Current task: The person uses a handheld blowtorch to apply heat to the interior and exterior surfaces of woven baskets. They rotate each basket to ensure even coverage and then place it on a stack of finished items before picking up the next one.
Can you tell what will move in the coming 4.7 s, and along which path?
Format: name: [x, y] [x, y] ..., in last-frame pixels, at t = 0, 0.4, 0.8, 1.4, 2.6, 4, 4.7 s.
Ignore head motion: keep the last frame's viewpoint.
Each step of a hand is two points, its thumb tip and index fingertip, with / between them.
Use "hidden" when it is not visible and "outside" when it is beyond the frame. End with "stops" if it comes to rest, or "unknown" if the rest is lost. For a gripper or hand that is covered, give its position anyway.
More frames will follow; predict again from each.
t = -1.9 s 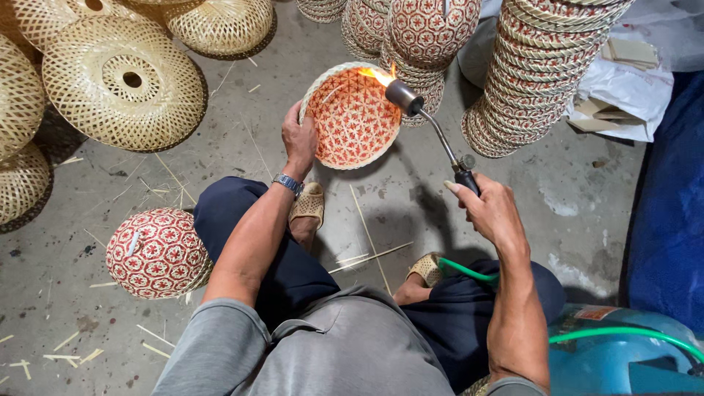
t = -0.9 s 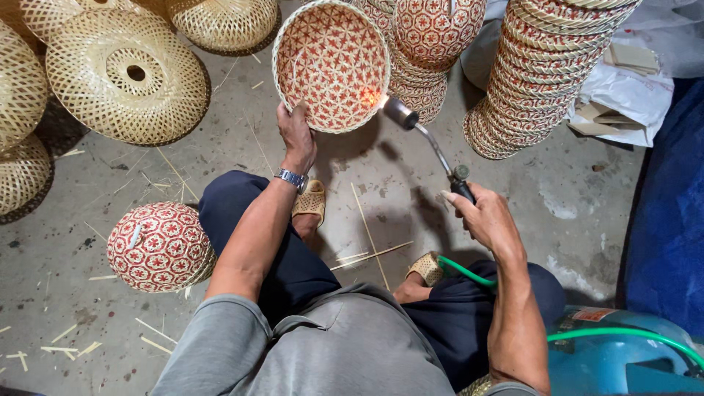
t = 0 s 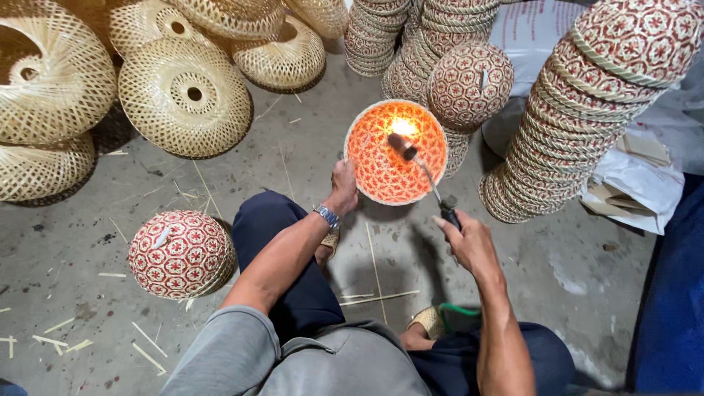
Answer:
handheld gas blowtorch: [430, 181] [436, 189] [439, 174] [443, 186] [418, 176] [502, 176] [458, 188]
red-patterned woven basket: [396, 152] [387, 138] [398, 142] [396, 138] [400, 150] [395, 154] [365, 139]
left hand: [353, 158]/[358, 157] [353, 151]/[344, 145] [356, 153]/[355, 146] [353, 146]/[348, 138] [355, 152]/[360, 154] [385, 180]/[381, 165] [325, 102]/[330, 119]
right hand: [438, 220]/[446, 227] [448, 225]/[462, 228] [443, 209]/[455, 214] [449, 220]/[464, 227] [431, 217]/[442, 213] [500, 219]/[492, 237] [476, 235]/[475, 256]

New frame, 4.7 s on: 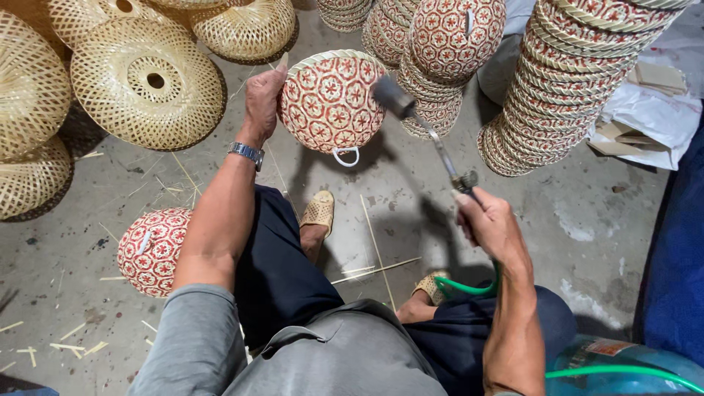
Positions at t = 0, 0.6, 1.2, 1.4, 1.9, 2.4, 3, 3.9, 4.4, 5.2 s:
handheld gas blowtorch: [437, 145] [422, 159] [420, 161] [416, 160] [413, 167] [430, 163] [419, 151] [403, 157] [420, 142] [439, 137]
red-patterned woven basket: [333, 103] [316, 83] [309, 77] [305, 72] [306, 71] [322, 102] [336, 95] [303, 69] [307, 55] [316, 68]
left hand: [281, 67]/[290, 85] [244, 54]/[267, 61] [240, 64]/[269, 56] [239, 67]/[269, 58] [240, 60]/[264, 52] [272, 63]/[276, 85] [316, 92]/[320, 100] [256, 75]/[268, 66] [256, 63]/[269, 60] [255, 64]/[268, 60]
right hand: [460, 195]/[461, 217] [456, 214]/[460, 235] [442, 209]/[444, 231] [436, 207]/[439, 228] [436, 211]/[441, 232] [458, 210]/[459, 231] [443, 191]/[448, 213] [423, 195]/[427, 210] [443, 183]/[449, 205] [468, 184]/[469, 204]

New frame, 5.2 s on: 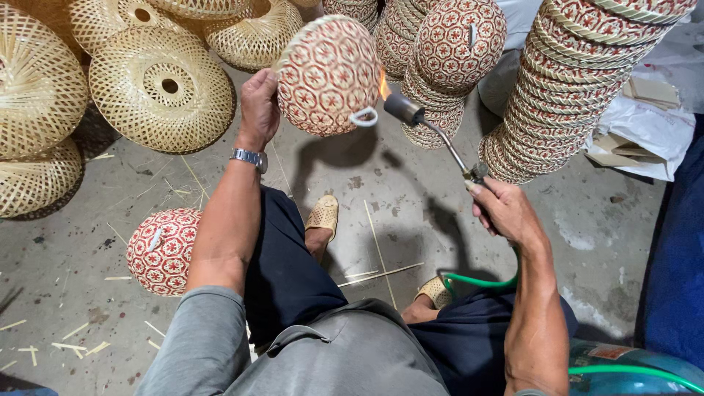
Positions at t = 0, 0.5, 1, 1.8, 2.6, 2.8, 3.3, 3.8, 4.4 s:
handheld gas blowtorch: [445, 141] [424, 159] [457, 146] [406, 159] [435, 139] [428, 139] [454, 132] [420, 139] [419, 140]
red-patterned woven basket: [329, 76] [317, 62] [335, 84] [333, 84] [318, 70] [314, 71] [121, 153] [153, 232] [166, 241]
left hand: [273, 71]/[285, 68] [265, 73]/[277, 59] [269, 70]/[285, 66] [295, 81]/[300, 75] [274, 69]/[284, 72] [268, 73]/[276, 76] [78, 201]/[78, 182] [128, 279]/[125, 263] [130, 272]/[118, 283]
right hand: [472, 186]/[473, 206] [446, 201]/[449, 223] [485, 191]/[481, 204] [442, 195]/[451, 214] [459, 181]/[463, 205] [454, 181]/[458, 200] [473, 181]/[473, 196] [443, 180]/[447, 195] [443, 184]/[447, 199]

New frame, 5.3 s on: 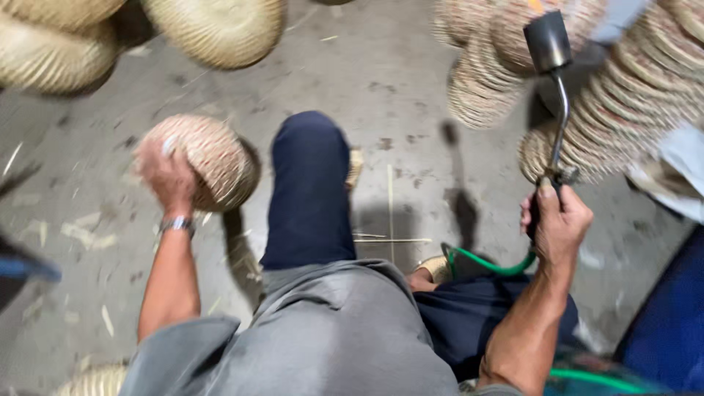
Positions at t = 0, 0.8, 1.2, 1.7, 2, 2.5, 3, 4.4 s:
handheld gas blowtorch: [562, 126] outside outside outside outside outside [562, 143] [551, 182]
red-patterned woven basket: [189, 157] [162, 166] stops
stack of nested red-patterned baskets: [660, 61] [660, 61] [660, 61] [660, 61] [658, 28] [655, 37] [424, 109] [409, 21]
left hand: [180, 151]/[162, 139] [482, 107]/[494, 77] [562, 32]/[556, 48] [565, 8]/[555, 29] [589, 3]/[583, 28] [572, 23]/[588, 24] [365, 124]/[389, 136] [403, 222]/[410, 195]
right hand: [545, 183]/[536, 200] [639, 224]/[639, 223] [642, 236]/[650, 237] [703, 136]/[699, 140] outside [691, 108]/[700, 95] [499, 182]/[505, 173] [500, 220]/[498, 214]

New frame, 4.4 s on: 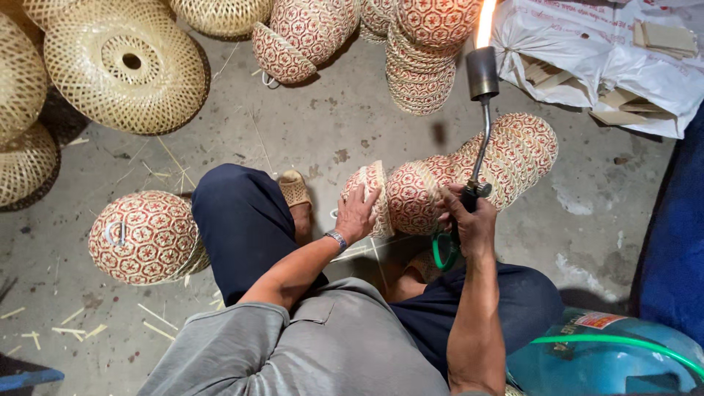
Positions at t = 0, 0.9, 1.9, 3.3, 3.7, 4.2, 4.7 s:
handheld gas blowtorch: [484, 143] [475, 146] [435, 139] [377, 150] [372, 148] [399, 124] [408, 111]
red-patterned woven basket: [366, 199] [346, 189] [342, 118] [286, 49] [279, 47] [298, 46] [307, 55]
left hand: [376, 218]/[375, 190] [318, 193]/[313, 180] [291, 111]/[285, 98] [261, 101]/[252, 77] [262, 97]/[252, 78] [266, 100]/[258, 75] [271, 103]/[260, 77]
right hand: [448, 193]/[448, 187] [447, 197]/[449, 193] [418, 192]/[425, 194] [391, 192]/[400, 193] [389, 188]/[400, 188] [407, 166]/[423, 176] [416, 157]/[431, 174]

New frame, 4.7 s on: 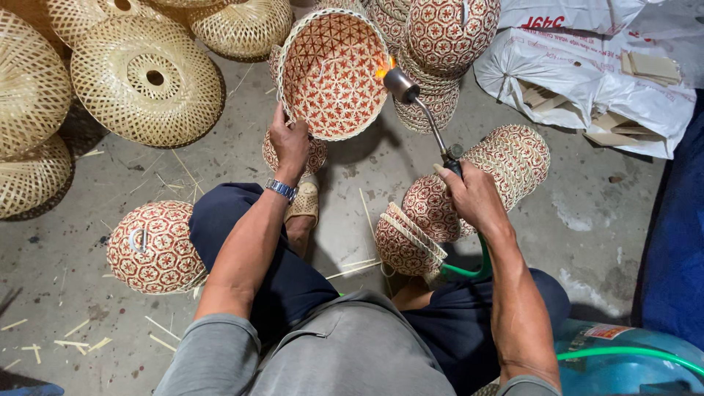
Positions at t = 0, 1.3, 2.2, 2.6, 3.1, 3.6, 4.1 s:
handheld gas blowtorch: [432, 125] [405, 117] [393, 131] [399, 118] [454, 78] [454, 93] [379, 120]
red-patterned woven basket: [333, 75] [352, 97] [345, 78] [340, 74] [375, 120] [384, 157] [350, 111]
left hand: [297, 118]/[288, 94] [310, 117]/[306, 102] [305, 116]/[289, 91] [307, 123]/[282, 96] [360, 169]/[343, 150] [341, 137]/[346, 129] [307, 108]/[307, 97]
right hand: [440, 168]/[453, 184] [413, 155]/[423, 169] [402, 167]/[414, 176] [404, 170]/[410, 179] [422, 135]/[436, 144] [448, 149]/[458, 163] [404, 169]/[412, 179]

